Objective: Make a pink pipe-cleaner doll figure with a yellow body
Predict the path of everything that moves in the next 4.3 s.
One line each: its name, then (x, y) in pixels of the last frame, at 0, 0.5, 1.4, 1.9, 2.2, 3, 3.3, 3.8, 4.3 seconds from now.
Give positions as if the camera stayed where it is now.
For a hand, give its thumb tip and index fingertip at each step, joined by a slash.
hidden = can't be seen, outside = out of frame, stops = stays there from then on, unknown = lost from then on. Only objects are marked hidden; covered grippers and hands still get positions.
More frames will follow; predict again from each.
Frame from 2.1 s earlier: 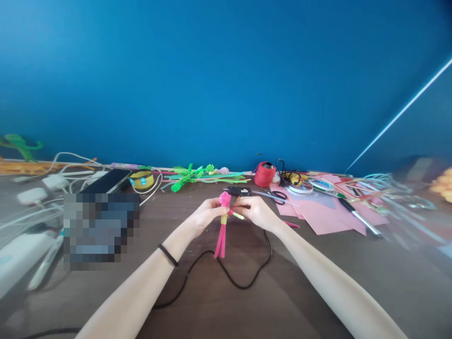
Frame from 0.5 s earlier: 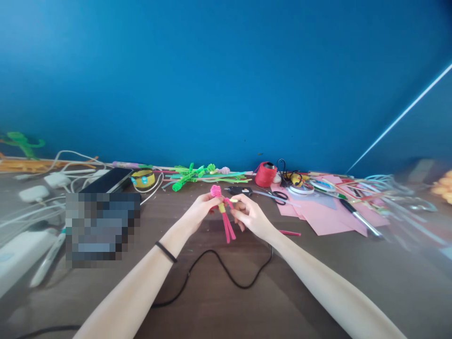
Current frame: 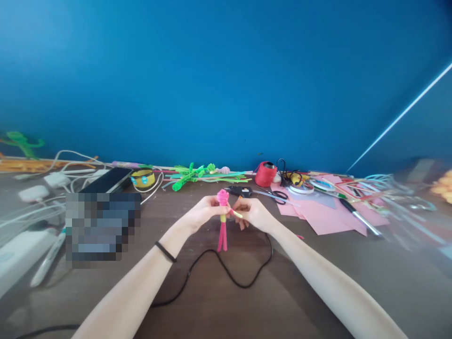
left hand: (231, 208)/(230, 211) (226, 204)/(225, 207) (232, 213)/(230, 215) (228, 211)/(226, 212) (232, 212)/(229, 214) (229, 211)/(227, 213) (229, 209)/(227, 212) (223, 203)/(221, 207) (227, 210)/(224, 212)
right hand: (230, 215)/(233, 216) (233, 208)/(235, 214) (239, 206)/(240, 213) (235, 214)/(235, 221) (239, 207)/(240, 212) (240, 209)/(237, 211) (241, 208)/(237, 211) (235, 215)/(229, 211) (234, 221)/(231, 212)

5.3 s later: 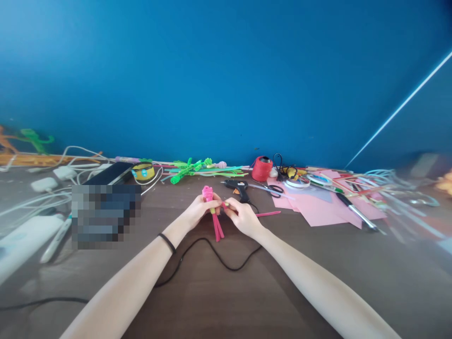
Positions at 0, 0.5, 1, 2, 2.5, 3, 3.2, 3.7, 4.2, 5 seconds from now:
right hand: (225, 209)/(222, 209) (233, 206)/(229, 208) (232, 206)/(228, 207) (232, 203)/(229, 207) (232, 205)/(229, 207) (226, 209)/(224, 211) (226, 209)/(222, 208) (232, 203)/(228, 205) (230, 204)/(225, 204) (226, 206)/(226, 209)

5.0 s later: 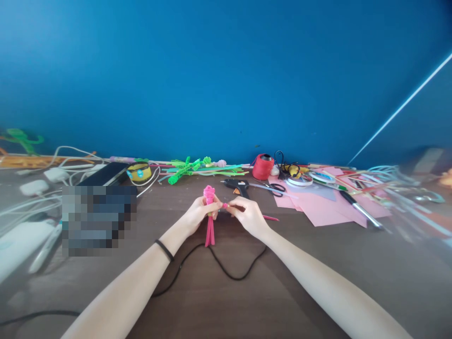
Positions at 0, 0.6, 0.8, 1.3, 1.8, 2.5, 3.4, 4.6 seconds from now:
pink and yellow pipe-cleaner doll: (210, 212) (214, 214) (214, 213) (210, 211) (216, 208) (216, 214) (217, 211) (218, 215)

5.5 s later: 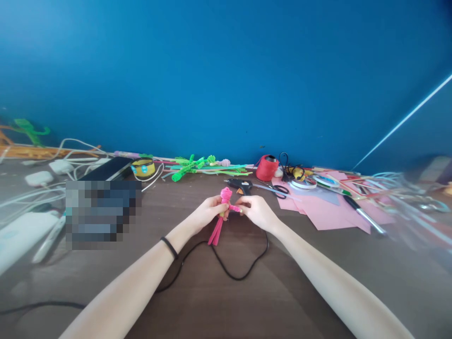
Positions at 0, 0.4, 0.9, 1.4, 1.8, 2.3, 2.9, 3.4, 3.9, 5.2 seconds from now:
left hand: (231, 206)/(229, 209) (228, 207)/(228, 209) (231, 208)/(231, 208) (230, 207)/(233, 205) (232, 209)/(231, 208) (229, 203)/(230, 201) (226, 202)/(228, 202) (232, 210)/(234, 210) (236, 210)/(235, 206) (227, 200)/(227, 198)
right hand: (237, 207)/(235, 211) (238, 204)/(237, 208) (233, 206)/(231, 212) (239, 200)/(235, 204) (238, 201)/(235, 205) (233, 208)/(226, 206) (230, 210)/(229, 209) (238, 204)/(238, 207) (238, 202)/(236, 208) (232, 208)/(236, 202)

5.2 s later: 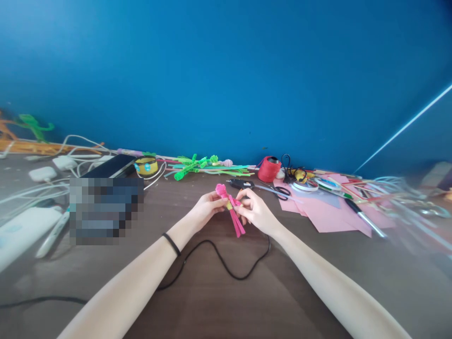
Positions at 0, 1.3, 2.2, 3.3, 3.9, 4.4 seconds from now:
pink and yellow pipe-cleaner doll: (230, 206) (230, 214) (231, 212) (232, 218) (228, 209) (228, 206)
left hand: (230, 200)/(230, 198) (235, 208)/(233, 208) (234, 205)/(232, 205) (238, 211)/(236, 212) (231, 204)/(229, 203) (229, 198)/(229, 201)
right hand: (235, 207)/(239, 202) (241, 204)/(242, 207) (235, 206)/(232, 209) (241, 204)/(244, 204) (238, 207)/(238, 204) (235, 209)/(245, 203)

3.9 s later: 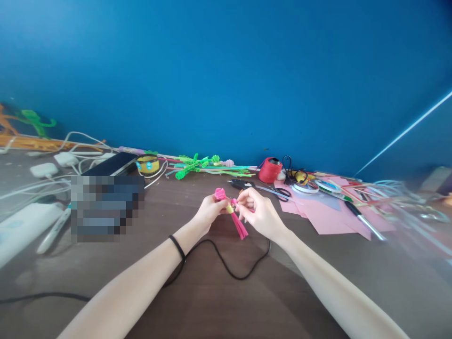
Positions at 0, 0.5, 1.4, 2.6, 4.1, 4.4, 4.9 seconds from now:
right hand: (239, 207)/(240, 204) (236, 209)/(246, 204) (246, 200)/(243, 205) (237, 209)/(237, 202) (242, 198)/(245, 207) (240, 203)/(245, 199) (236, 211)/(241, 204)

